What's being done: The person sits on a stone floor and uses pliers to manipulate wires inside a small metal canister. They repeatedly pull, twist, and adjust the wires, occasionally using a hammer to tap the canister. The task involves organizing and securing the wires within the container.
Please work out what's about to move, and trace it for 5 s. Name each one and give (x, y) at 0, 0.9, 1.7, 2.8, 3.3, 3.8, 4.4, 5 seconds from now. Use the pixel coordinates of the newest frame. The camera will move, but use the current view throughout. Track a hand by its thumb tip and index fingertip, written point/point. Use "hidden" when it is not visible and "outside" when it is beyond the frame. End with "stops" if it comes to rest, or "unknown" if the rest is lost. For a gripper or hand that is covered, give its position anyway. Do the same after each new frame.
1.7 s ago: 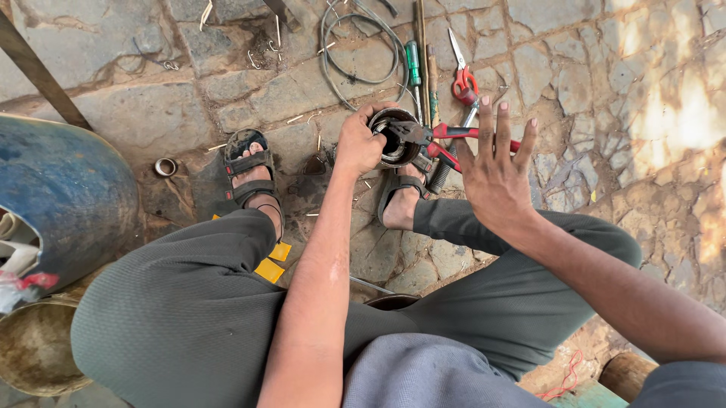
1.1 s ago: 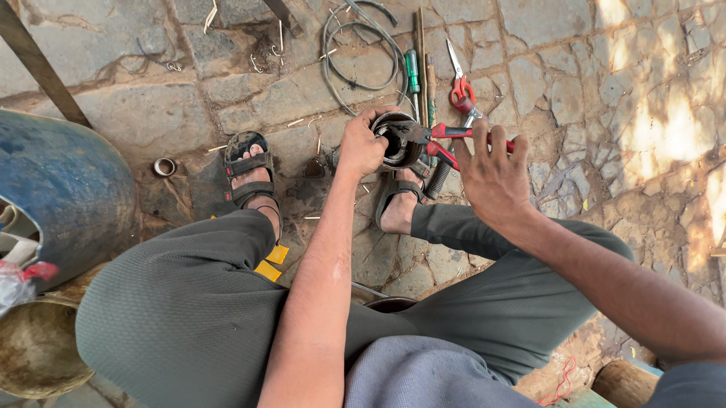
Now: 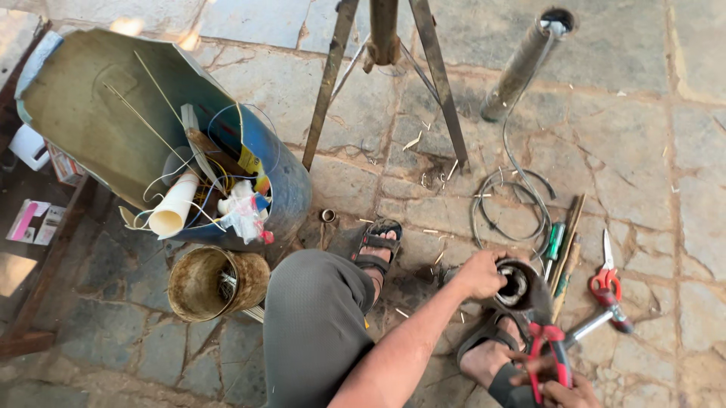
red-handled pliers: (547, 334) (560, 307) (552, 301) (560, 300) (558, 317) (552, 337) (551, 338) (560, 309)
left hand: (506, 280)/(516, 265) (502, 281)/(530, 262) (501, 281)/(528, 264) (502, 283)/(530, 266) (499, 282)/(523, 265) (495, 282)/(520, 265) (558, 279)/(559, 272) (506, 234)/(510, 254)
right hand: (538, 378)/(527, 354) (593, 369)/(591, 329) (581, 349)/(586, 322) (612, 334)/(612, 325) (566, 374)/(558, 366) (538, 394)/(528, 362) (532, 394)/(527, 357) (603, 354)/(586, 318)

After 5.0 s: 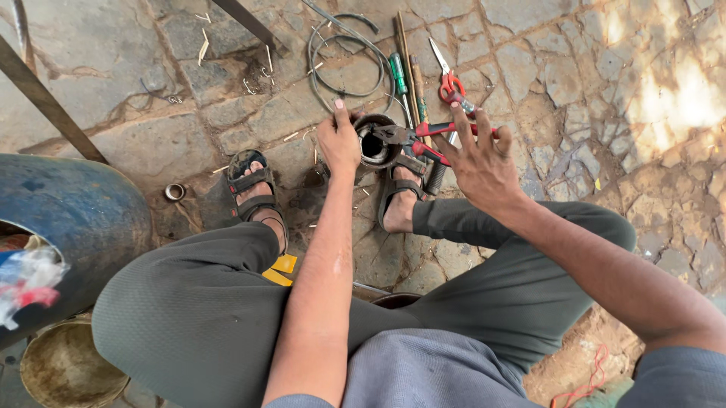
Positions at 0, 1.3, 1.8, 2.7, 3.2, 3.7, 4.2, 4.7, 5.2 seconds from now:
red-handled pliers: (417, 137) (429, 169) (396, 165) (405, 151) (413, 159) (423, 179) (502, 187) (474, 183) (467, 183)
metal canister with wire windings: (374, 143) (373, 145) (376, 143) (378, 142) (382, 149) (372, 143) (368, 143) (363, 144) (360, 143)
left hand: (340, 98)/(358, 115) (338, 106)/(351, 123) (344, 107)/(353, 119) (349, 106)/(357, 119) (350, 115)/(352, 127) (345, 105)/(350, 116) (340, 100)/(348, 114) (329, 97)/(319, 95) (376, 159)/(364, 147)
right hand: (462, 151)/(438, 131) (444, 219)/(431, 199) (436, 210)/(387, 182) (432, 187)/(422, 188) (453, 190)/(452, 185) (429, 221)/(427, 191) (478, 238)/(491, 212) (465, 225)/(453, 190) (458, 227)/(444, 195)

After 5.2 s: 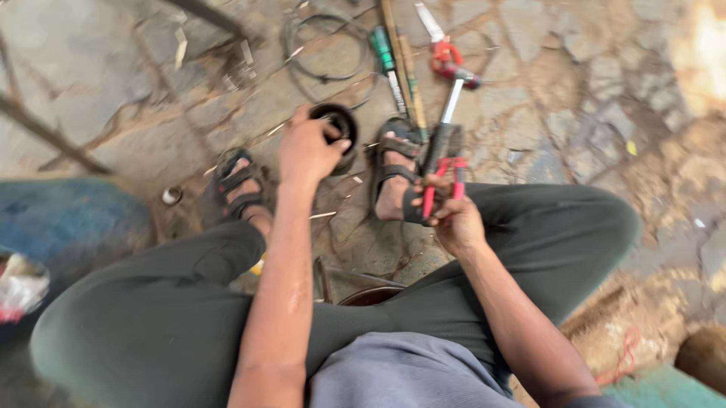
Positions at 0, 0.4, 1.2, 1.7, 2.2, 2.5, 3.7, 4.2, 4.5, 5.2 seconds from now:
red-handled pliers: (450, 165) (427, 172) (430, 172) (426, 177) (447, 166) (461, 151) (448, 156) (446, 153) stops
metal canister with wire windings: (330, 134) (303, 130) (331, 134) (332, 139) (334, 135) (340, 126) (340, 137) (341, 134) (342, 132) (349, 158)
left hand: (345, 149)/(333, 138) (328, 140)/(314, 135) (323, 131)/(315, 108) (320, 135)/(314, 116) (324, 132)/(318, 112) (350, 134)/(313, 99) (336, 136)/(329, 110) (337, 137)/(327, 111) (340, 137)/(327, 110) (319, 135)/(316, 131)
right hand: (441, 213)/(426, 180) (410, 210)/(402, 187) (427, 223)/(412, 192) (423, 227)/(409, 198) (441, 175)/(441, 174) (460, 146)/(459, 156) (460, 156)/(462, 145) (400, 144)/(401, 130) (382, 172)/(383, 154) (388, 134)/(369, 136)

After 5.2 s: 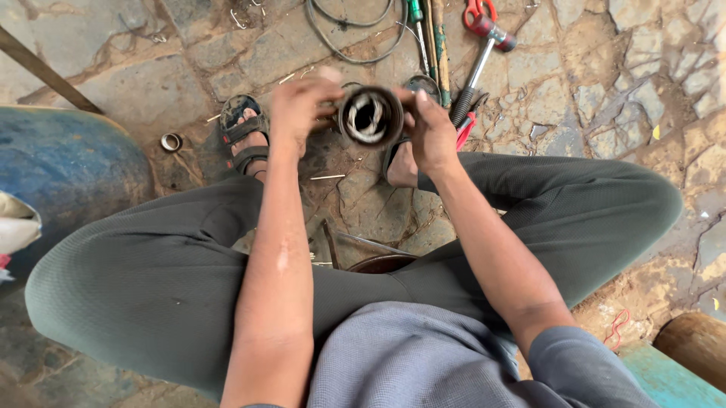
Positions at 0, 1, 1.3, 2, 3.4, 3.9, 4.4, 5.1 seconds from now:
metal canister with wire windings: (370, 117) (362, 141) (380, 103) (363, 123) (369, 109) (369, 111) (375, 107) (367, 109)
yellow sleeved wire: hidden hidden (388, 82) (363, 108) (371, 89) stops
left hand: (341, 86)/(335, 81) (368, 167)/(354, 134) (368, 138)/(353, 83) (329, 139)/(327, 98) (362, 127)/(364, 114) (360, 129)/(363, 107) (365, 125)/(364, 118) (363, 136)/(365, 106)
right hand: (418, 91)/(395, 93) (360, 127)/(367, 120) (356, 147)/(374, 95) (361, 145)/(365, 92) (390, 132)/(385, 121) (375, 134)/(382, 134) (389, 129)/(388, 134) (508, 54)/(499, 61)

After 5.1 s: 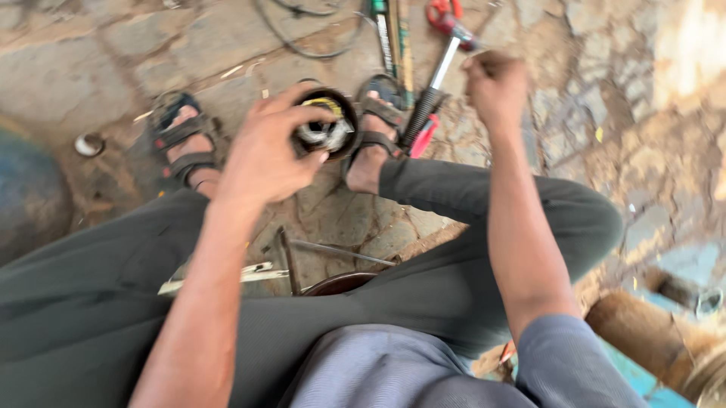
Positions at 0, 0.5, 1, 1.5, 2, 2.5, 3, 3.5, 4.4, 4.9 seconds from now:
red-handled pliers: (430, 125) (434, 119) (469, 95) (410, 160) (410, 159) (401, 151) (394, 154) (426, 142) (458, 117) hidden
left hand: (320, 155)/(322, 122) (319, 146)/(324, 117) (333, 74)/(325, 78) (336, 68)/(326, 74) (339, 64)/(330, 74) (341, 63)/(332, 77) (345, 66)/(335, 76) (341, 64)/(332, 74) (324, 62)/(316, 78) (323, 64)/(315, 84)
right hand: (473, 61)/(465, 67) (421, 120)/(419, 136) (453, 149)/(446, 116) (437, 201)/(426, 165) (444, 197)/(432, 163) (458, 198)/(479, 160) (473, 187)/(490, 163) (512, 170)/(491, 139) (450, 116)/(466, 129) (392, 122)/(393, 113)

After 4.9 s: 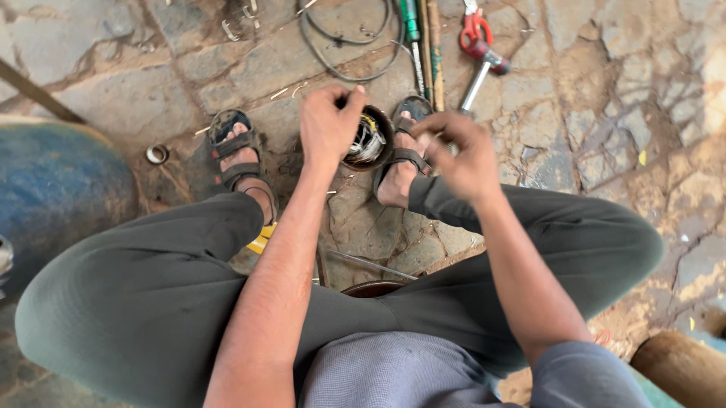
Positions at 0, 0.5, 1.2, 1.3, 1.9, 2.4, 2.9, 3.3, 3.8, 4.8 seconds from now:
yellow sleeved wire: (369, 122) (369, 122) (369, 122) (369, 122) (369, 122) (363, 118) (377, 149) (380, 159) (369, 169) (368, 137)
left hand: (362, 87)/(353, 104) (362, 89)/(357, 103) (363, 91)/(359, 108) (364, 90)/(359, 108) (323, 76)/(362, 109) (331, 64)/(350, 83) (348, 151)/(351, 134) (341, 136)/(337, 131) (357, 160)/(368, 146) (351, 129)/(343, 136)
right hand: (422, 138)/(423, 130) (385, 170)/(384, 161) (377, 168)/(378, 160) (379, 164)/(380, 161) (406, 144)/(408, 137) (375, 133)/(377, 123) (394, 160)/(386, 142) (389, 164)/(393, 150) (380, 171)/(386, 159) (391, 180)/(377, 169)

